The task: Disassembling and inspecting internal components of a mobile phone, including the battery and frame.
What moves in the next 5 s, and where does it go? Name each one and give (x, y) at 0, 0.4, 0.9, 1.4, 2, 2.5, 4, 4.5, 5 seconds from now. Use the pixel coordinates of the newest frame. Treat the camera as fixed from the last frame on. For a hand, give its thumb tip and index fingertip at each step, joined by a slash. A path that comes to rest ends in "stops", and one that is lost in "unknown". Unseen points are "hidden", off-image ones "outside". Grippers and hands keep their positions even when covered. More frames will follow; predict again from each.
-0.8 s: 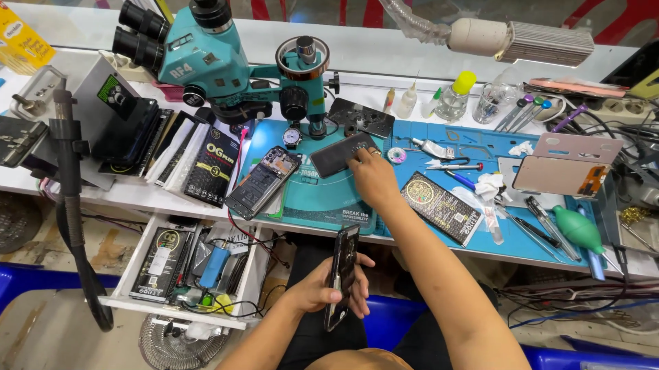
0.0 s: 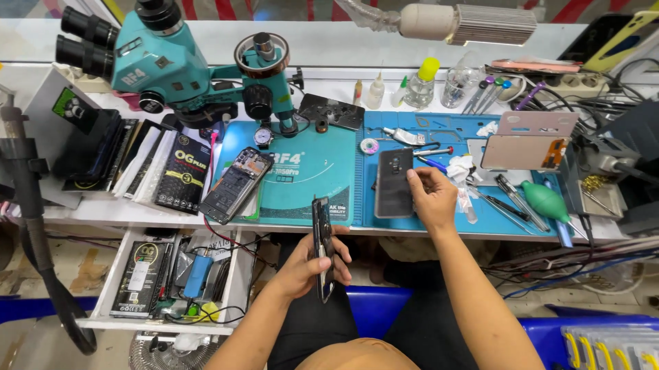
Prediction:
dark grey phone back cover: (394, 184) (467, 214) (483, 249) (479, 260) (465, 256) (452, 253) (369, 202) (358, 204) (372, 215)
phone body with black gold-logo sleeve: (322, 249) (389, 212) (441, 202) (449, 193) (436, 182) (417, 185) (355, 205) stops
blue rotary glue remover tool: (198, 276) (198, 276) (198, 276) (198, 276) (198, 276) (198, 276) (198, 276) (195, 271) (201, 262)
left hand: (329, 259)/(348, 231) (381, 230)/(369, 202) (394, 224)/(404, 187) (396, 208)/(414, 174) (410, 208)/(389, 171) (417, 205)/(384, 183) (288, 247)/(284, 258) (188, 280)/(182, 258) (199, 280)/(185, 253)
right hand: (413, 174)/(410, 173) (481, 214)/(491, 200) (500, 251)/(510, 238) (497, 261)/(505, 249) (483, 256)/(490, 243) (470, 252)/(477, 239) (390, 232)/(393, 219) (380, 237)/(384, 224) (393, 247)/(395, 235)

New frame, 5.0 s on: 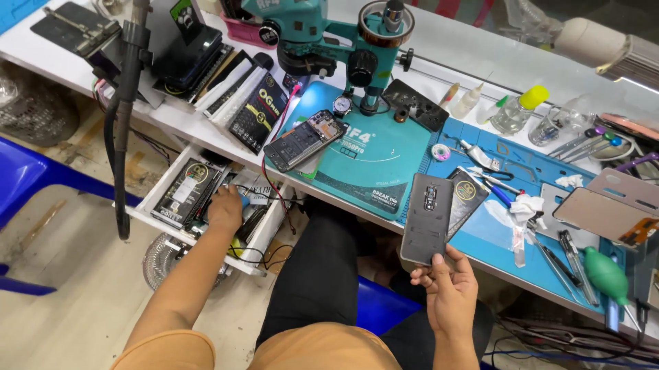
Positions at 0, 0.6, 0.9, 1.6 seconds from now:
dark grey phone back cover: (427, 219) (430, 217) (440, 219) (452, 223)
blue rotary glue remover tool: (240, 202) (240, 204) (229, 199) (266, 258)
left hand: (234, 218)/(230, 189) (244, 216)/(234, 200) (237, 215)/(219, 200) (281, 277)/(281, 255)

